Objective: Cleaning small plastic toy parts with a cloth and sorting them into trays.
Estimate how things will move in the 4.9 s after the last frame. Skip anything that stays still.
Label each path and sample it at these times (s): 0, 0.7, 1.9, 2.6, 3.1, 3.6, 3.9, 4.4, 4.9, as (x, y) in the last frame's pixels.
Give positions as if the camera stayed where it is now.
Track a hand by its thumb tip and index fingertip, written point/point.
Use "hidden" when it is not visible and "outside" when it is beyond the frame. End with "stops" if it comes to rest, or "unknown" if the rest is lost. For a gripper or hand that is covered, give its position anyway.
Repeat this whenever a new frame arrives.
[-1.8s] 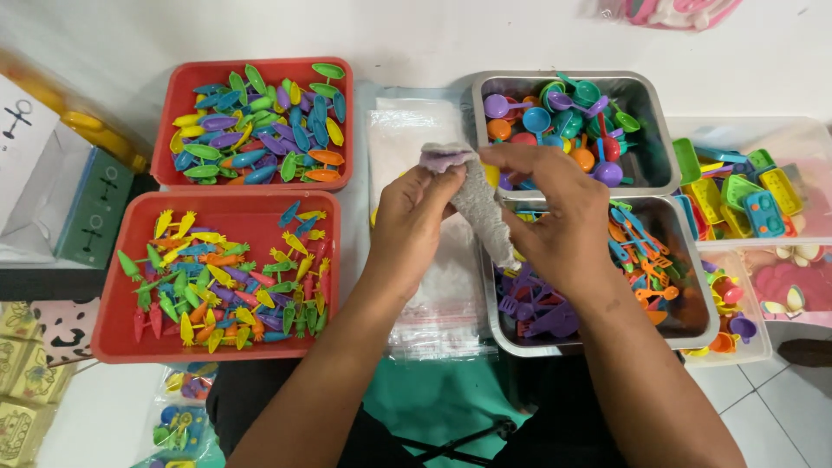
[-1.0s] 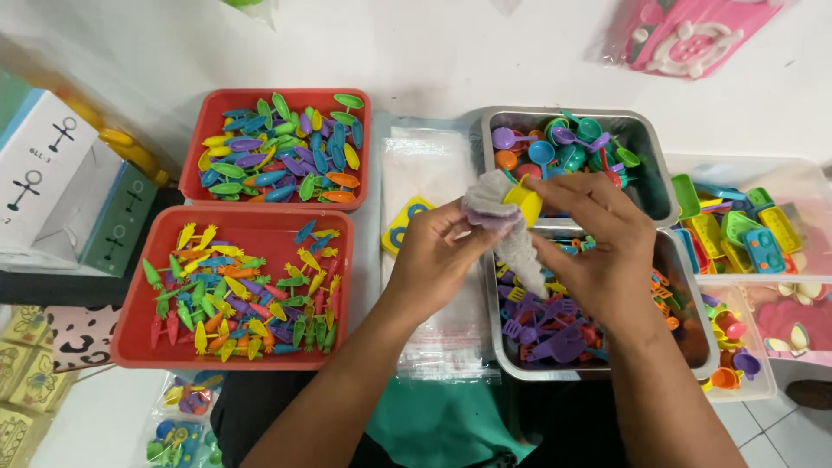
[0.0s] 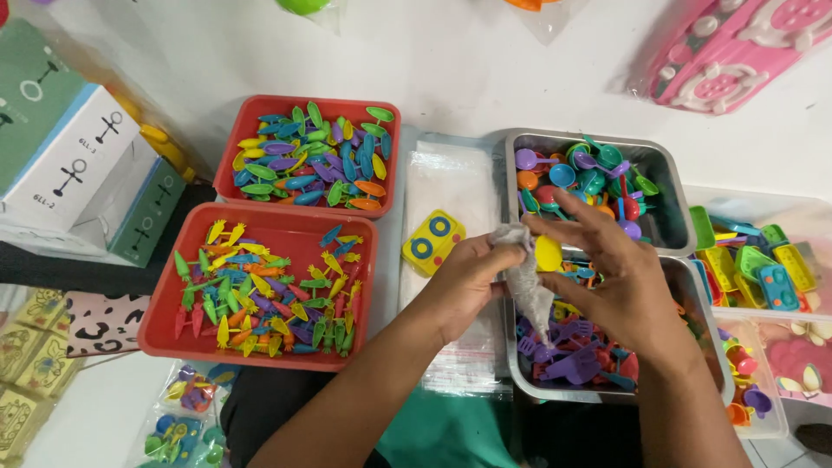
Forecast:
grey and purple cloth: (523, 270) (406, 188) (366, 177) (401, 191) (425, 196) (467, 211) (495, 248) (532, 249) (560, 287)
yellow toy cup: (547, 254) (537, 234) (453, 207) hidden hidden hidden hidden hidden (462, 217)
teal toy pan: hidden hidden hidden hidden hidden (616, 161) (520, 214) hidden hidden
left hand: (524, 250)/(538, 249) (366, 163)/(387, 143) (329, 140)/(346, 135) (395, 143)/(387, 160) (426, 154)/(413, 173) (442, 189)/(449, 228) (467, 207)/(477, 242) (532, 249)/(541, 244) (535, 291)/(563, 279)
right hand: (537, 283)/(556, 190) (534, 253)/(537, 199) (428, 237)/(449, 192) (611, 172)/(592, 162) (599, 163)/(601, 145) (609, 167)/(616, 156) (542, 244)/(539, 223) (535, 271)/(536, 261) (568, 298)/(576, 314)

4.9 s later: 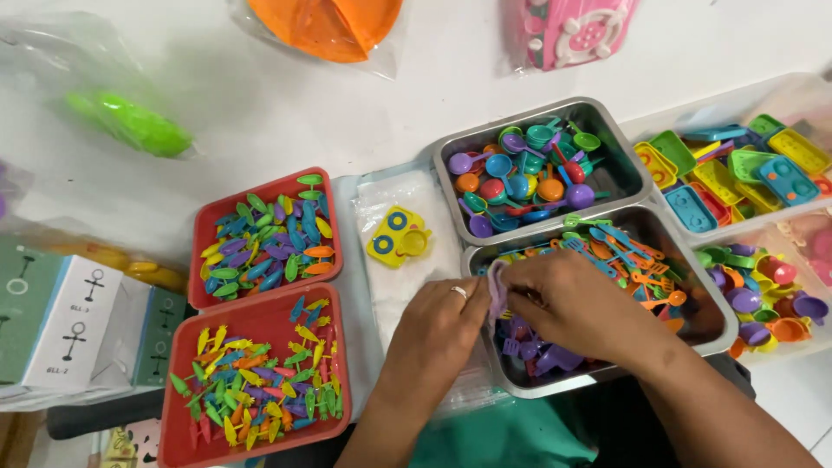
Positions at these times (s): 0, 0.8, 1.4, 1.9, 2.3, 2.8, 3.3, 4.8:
grey and purple cloth: (497, 289) (438, 256) (447, 275) (444, 259) (444, 266) (276, 293) (422, 281) (413, 248)
teal toy pan: hidden (437, 249) (478, 246) (532, 209) (442, 247) (424, 301) hidden hidden
left hand: (475, 300)/(494, 280) (441, 264)/(447, 274) (461, 263)/(459, 272) (432, 259)/(446, 254) (437, 266)/(452, 260) (198, 285)/(245, 267) (403, 279)/(379, 320) (406, 256)/(393, 304)
right hand: (508, 296)/(521, 308) (452, 281)/(443, 285) (488, 259)/(467, 220) (529, 213)/(518, 180) (464, 269)/(451, 245) (440, 288)/(432, 283) (442, 280)/(435, 263) (530, 294)/(523, 289)

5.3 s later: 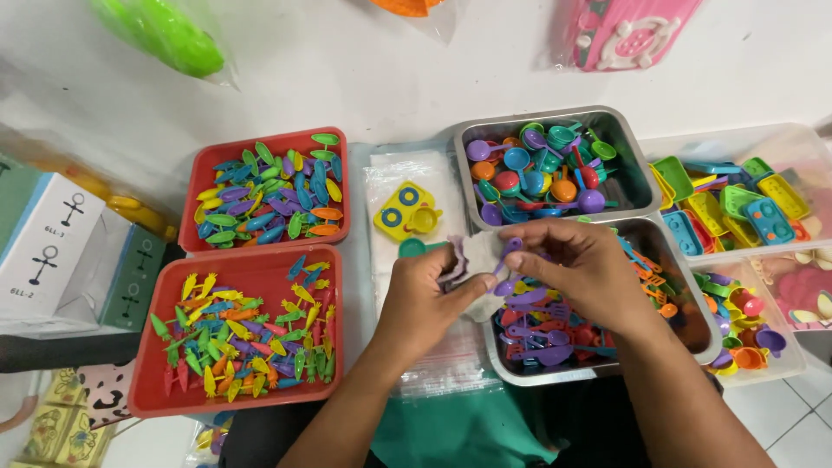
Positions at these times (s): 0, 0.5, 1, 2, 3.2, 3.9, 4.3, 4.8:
grey and purple cloth: (477, 266) (486, 277) (485, 279) (427, 244) (463, 279) (464, 249) (459, 252) (470, 248)
bunch of purple toy utensils: (511, 264) (525, 265) (509, 266) (491, 257) (488, 246) (493, 224) (507, 239) (509, 232)
left hand: (499, 281)/(470, 291) (495, 277)/(490, 261) (479, 279)/(481, 287) (404, 228)/(429, 231) (478, 260)/(468, 273) (479, 253)/(478, 253) (448, 228)/(475, 246) (484, 249)/(482, 262)
right hand: (507, 263)/(503, 236) (516, 246)/(513, 236) (502, 254)/(510, 233) (520, 241)/(515, 235) (490, 276)/(490, 273) (485, 257)/(485, 241) (478, 268)/(486, 254) (512, 249)/(518, 204)

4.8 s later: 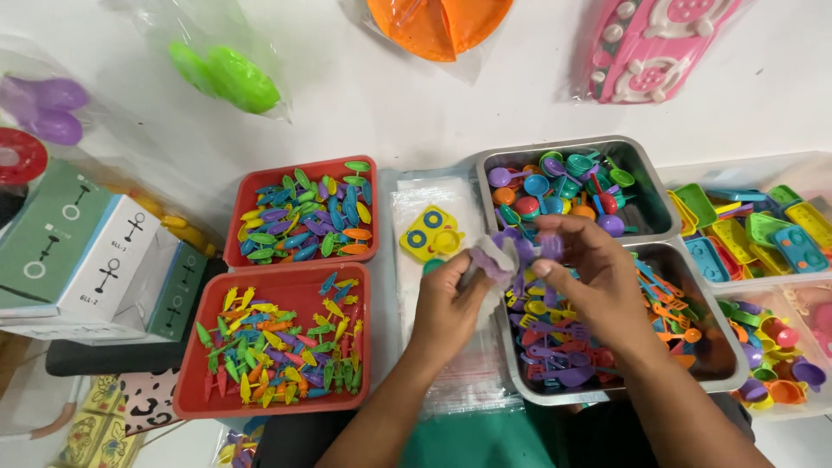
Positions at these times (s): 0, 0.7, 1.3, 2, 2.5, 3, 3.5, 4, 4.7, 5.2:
grey and purple cloth: (493, 264) (522, 299) (441, 248) (480, 305) (500, 279) (513, 278) (545, 239) (545, 244) (536, 230) (488, 267)
bunch of purple toy utensils: (530, 247) (545, 254) (566, 220) (435, 278) stops
green toy vegetable pieces: hidden hidden hidden hidden hidden hidden hidden hidden (330, 183) (497, 289)
left hand: (506, 265)/(504, 277) (537, 287)/(535, 281) (434, 245)/(450, 231) (492, 351)/(505, 335) (486, 271)/(446, 309) (506, 303)/(496, 279) (385, 246)/(388, 225) (314, 201)/(303, 185) (341, 186)/(341, 179) (496, 277)/(483, 252)
right hand: (532, 266)/(538, 223) (562, 232)/(564, 222) (572, 229)/(572, 222) (497, 306)/(492, 313) (519, 276)/(508, 273) (527, 270)/(519, 254) (556, 228)/(553, 203) (549, 232)/(550, 216) (553, 223)/(542, 213) (522, 266)/(499, 259)

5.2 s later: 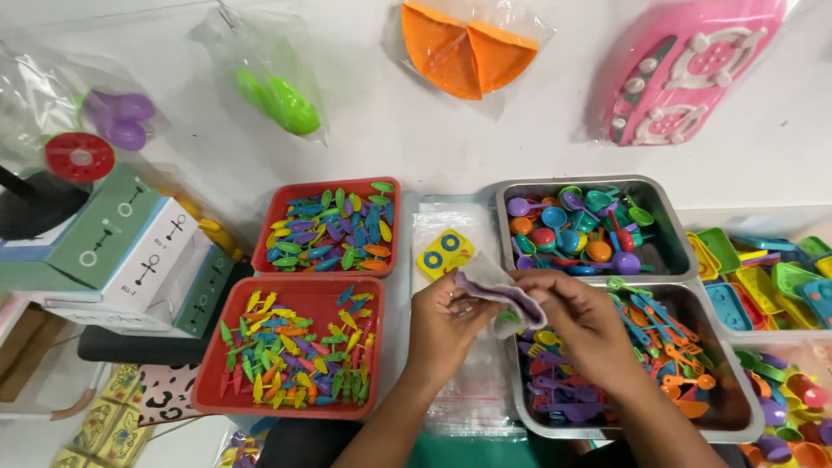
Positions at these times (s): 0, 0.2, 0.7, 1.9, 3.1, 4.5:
grey and purple cloth: (501, 294) (500, 297) (504, 311) (507, 307) (532, 277) (570, 285)
green toy vegetable pieces: (508, 316) hidden hidden hidden (519, 276) (467, 291)
left hand: (508, 304)/(497, 278) (503, 304)/(503, 293) (494, 299)/(492, 293) (490, 305)/(497, 295) (511, 296)/(495, 278) (470, 301)/(464, 285)
right hand: (534, 295)/(512, 287) (519, 318)/(511, 258) (511, 306)/(512, 317) (509, 303)/(503, 295) (533, 288)/(518, 270) (552, 275)/(560, 262)

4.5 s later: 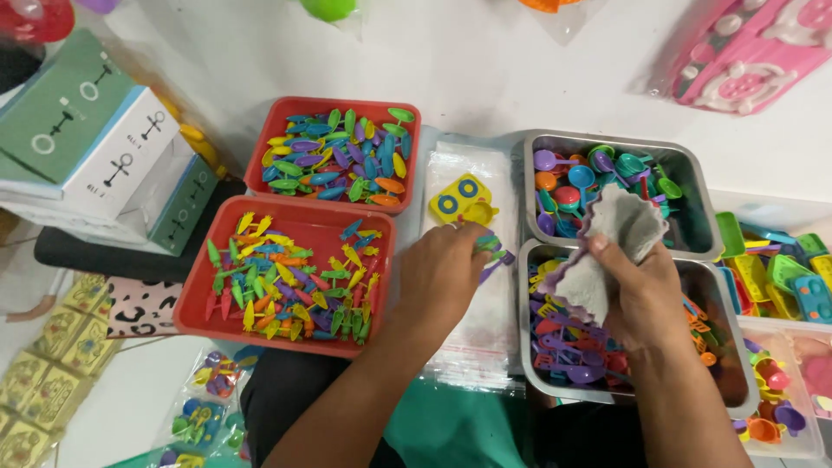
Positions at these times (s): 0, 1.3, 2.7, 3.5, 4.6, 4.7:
grey and purple cloth: (608, 250) (580, 245) (555, 276) (557, 275) (552, 262) (553, 270)
left hand: (488, 254)/(482, 236) (288, 256)/(285, 250) (533, 275)/(536, 250) (531, 271)/(539, 255) (527, 272)/(535, 248) (522, 271)/(525, 258)
right hand: (592, 236)/(599, 224) (585, 228)/(584, 211) (550, 257)/(549, 258) (561, 257)/(547, 263) (536, 298)/(545, 217) (561, 284)/(544, 224)

